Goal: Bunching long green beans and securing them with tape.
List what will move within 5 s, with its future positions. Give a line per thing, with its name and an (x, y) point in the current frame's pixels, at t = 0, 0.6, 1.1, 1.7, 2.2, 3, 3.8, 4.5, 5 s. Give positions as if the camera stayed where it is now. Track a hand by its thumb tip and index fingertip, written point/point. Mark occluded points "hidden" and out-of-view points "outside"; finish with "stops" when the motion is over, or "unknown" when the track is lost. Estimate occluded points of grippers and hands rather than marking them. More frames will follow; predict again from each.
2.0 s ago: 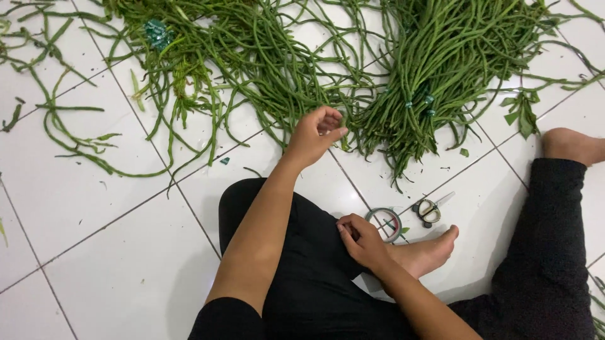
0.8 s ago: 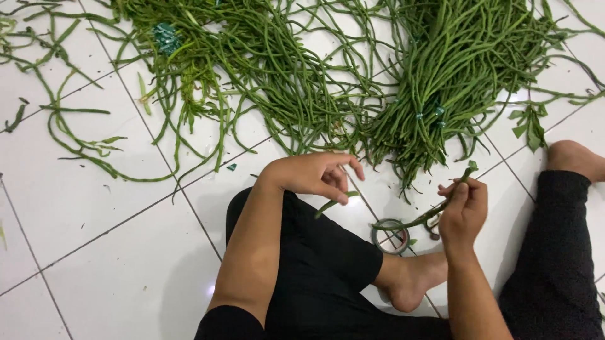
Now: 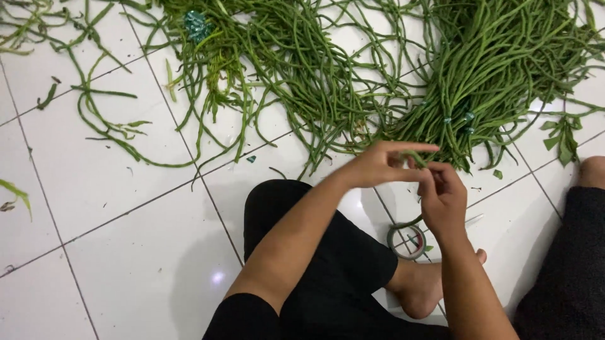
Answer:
small bunch of long green beans: (421, 168) (393, 152) (388, 172) (385, 178) (400, 174) (390, 182) (404, 175) (415, 180) (420, 177)
left hand: (422, 172)/(428, 147) (342, 89)/(341, 96) (356, 104)/(342, 82) (336, 124)/(335, 127) (409, 203)/(398, 193) (400, 140)/(399, 155) (413, 122)/(392, 96) (356, 121)/(351, 116) (383, 144)/(383, 146)
right hand: (428, 172)/(423, 168) (421, 189)/(412, 192) (394, 196)/(383, 195) (395, 211)/(386, 210) (411, 190)/(400, 193) (403, 212)/(401, 230) (391, 204)/(389, 205) (403, 192)/(395, 194) (410, 182)/(399, 181)

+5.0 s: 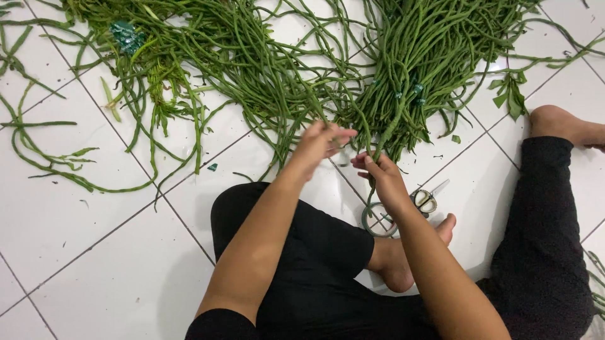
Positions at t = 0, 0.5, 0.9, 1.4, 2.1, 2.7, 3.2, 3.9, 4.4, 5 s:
small bunch of long green beans: (376, 151) (360, 152) (328, 163) (366, 149) (370, 150) (380, 151) (347, 167) (341, 168) (331, 165) (394, 153)
left hand: (334, 125)/(335, 126) (365, 138)/(349, 156) (312, 114)/(313, 123) (322, 103)/(317, 108) (306, 121)/(299, 115) (367, 187)/(360, 187) (343, 125)/(342, 134) (301, 133)/(292, 105) (284, 114)/(279, 108) (389, 172)/(372, 138)
right hand: (367, 158)/(357, 159) (362, 161)/(355, 177) (342, 185)/(342, 195) (354, 170)/(353, 182) (359, 163)/(355, 170) (370, 152)/(360, 161) (355, 192)/(351, 195) (362, 195)/(366, 201) (353, 198)/(357, 204) (369, 152)/(358, 152)

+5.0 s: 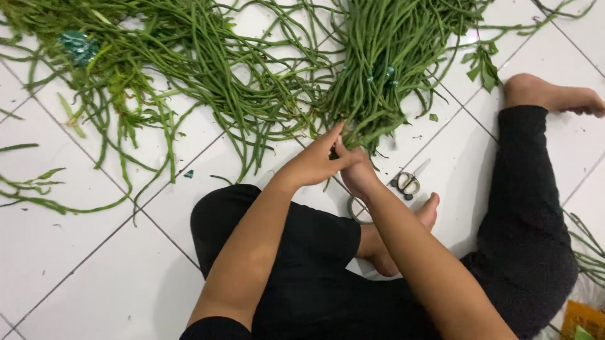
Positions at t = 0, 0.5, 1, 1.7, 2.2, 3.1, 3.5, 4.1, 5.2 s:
small bunch of long green beans: (364, 135) (354, 139) (363, 141) (364, 142) (366, 135) (359, 141) (361, 153) (363, 154) (366, 151)
green tape roll: (359, 209) (359, 209) (359, 209) (359, 209) (359, 209) (359, 184) (357, 187) (364, 188) (357, 174)
left hand: (360, 156)/(341, 123) (345, 150)/(344, 131) (346, 157)/(348, 139) (350, 169)/(351, 150) (351, 144)/(346, 143) (349, 160)/(342, 170) (366, 181)/(358, 171) (363, 168)/(351, 178) (357, 167)/(358, 157)
right hand: (340, 137)/(330, 139) (361, 120)/(345, 122) (393, 111)/(381, 110) (396, 116)/(381, 110) (380, 182)/(384, 179) (362, 195)/(368, 184) (354, 192)/(362, 187) (368, 181)/(370, 167) (361, 166)/(355, 170)

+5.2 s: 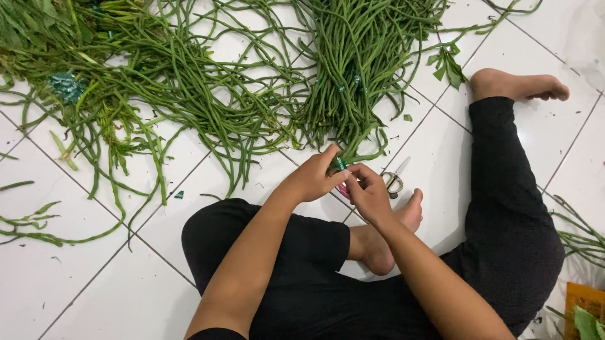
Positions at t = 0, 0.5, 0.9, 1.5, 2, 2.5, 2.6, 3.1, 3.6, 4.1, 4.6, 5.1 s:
small bunch of long green beans: (348, 157) (353, 153) (351, 154) (351, 155) (355, 150) (356, 148) (355, 146) (345, 149) (345, 150) (348, 146) stops
green tape roll: (342, 179) (345, 178) (343, 179) (345, 181) (341, 166) (329, 141) (323, 137) (347, 136) (348, 143) (348, 174) stops
left hand: (341, 173)/(342, 164) (338, 155)/(345, 161) (337, 153)/(344, 147) (345, 164)/(344, 158) (341, 153)/(346, 157) (341, 154)/(339, 153) (339, 152)/(339, 156) (335, 156)/(328, 149) (334, 156)/(335, 161) (332, 152)/(339, 156) (342, 153)/(340, 155) (344, 162)/(340, 152)
right hand: (346, 172)/(341, 177) (346, 170)/(341, 172) (347, 176)/(345, 166) (352, 176)/(349, 162) (347, 165)/(345, 160) (346, 158)/(345, 152) (353, 159)/(351, 159) (345, 144)/(349, 135) (355, 152)/(355, 147) (345, 192)/(347, 184) (346, 179)/(341, 182) (348, 179)/(336, 179)

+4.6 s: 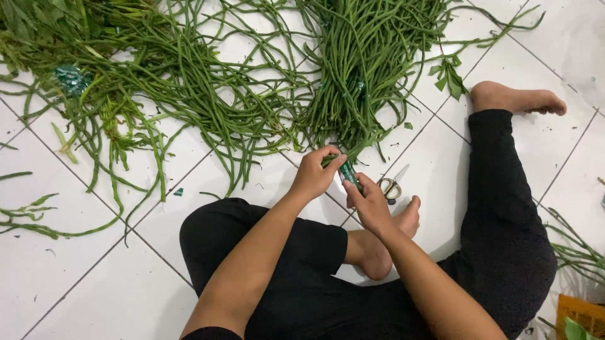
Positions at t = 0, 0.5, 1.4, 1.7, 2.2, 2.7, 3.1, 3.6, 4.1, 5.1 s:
small bunch of long green beans: (350, 154) (353, 152) (351, 159) (350, 161) (349, 161) (350, 170) (353, 177) (356, 180) (356, 181) (393, 198)
green tape roll: (348, 176) (347, 178) (341, 187) (329, 188) (329, 190) (330, 198) (341, 210) (342, 214) (340, 209) (385, 225)
scissors: (390, 187) (390, 187) (385, 185) (401, 186) (403, 192) (376, 187) (375, 187) (379, 189) (391, 194) (411, 188)
left hand: (343, 157)/(342, 159) (346, 166)/(342, 156) (341, 168)/(338, 163) (339, 169)/(336, 160) (337, 169)/(336, 163) (338, 176)/(338, 170) (343, 182)/(343, 178) (345, 188)/(347, 182) (341, 198)/(347, 182) (381, 218)/(380, 199)
right hand: (347, 183)/(341, 186) (349, 183)/(336, 182) (385, 191)/(396, 188) (402, 193)/(407, 183) (407, 201)/(401, 186) (374, 197)/(373, 185) (376, 194)/(373, 183) (376, 195)/(373, 185) (392, 201)/(389, 192) (379, 216)/(379, 212)

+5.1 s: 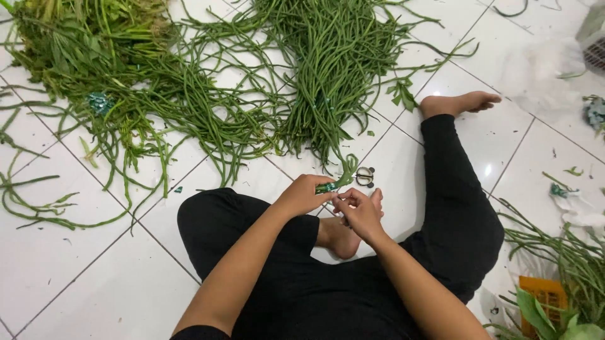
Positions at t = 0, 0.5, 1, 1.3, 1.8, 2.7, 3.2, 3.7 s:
small bunch of long green beans: (340, 179) (202, 58) (9, 83) (104, 172) (253, 30) hidden hidden hidden
green tape roll: (342, 210) (440, 236) (399, 234) (319, 183) (309, 175) (321, 173) (316, 173) (280, 168)
left hand: (330, 194)/(332, 182) (177, 68)/(181, 75) outside/(1, 87) (98, 155)/(119, 161) (262, 5)/(253, 23) (280, 134)/(274, 130) (261, 156)/(259, 157) (244, 169)/(246, 168)
right hand: (337, 201)/(338, 199) (452, 237)/(451, 234) (421, 253)/(421, 244) (329, 190)/(327, 187) (308, 180)/(307, 177) (325, 172)/(322, 170) (315, 177)/(313, 168) (278, 177)/(274, 162)

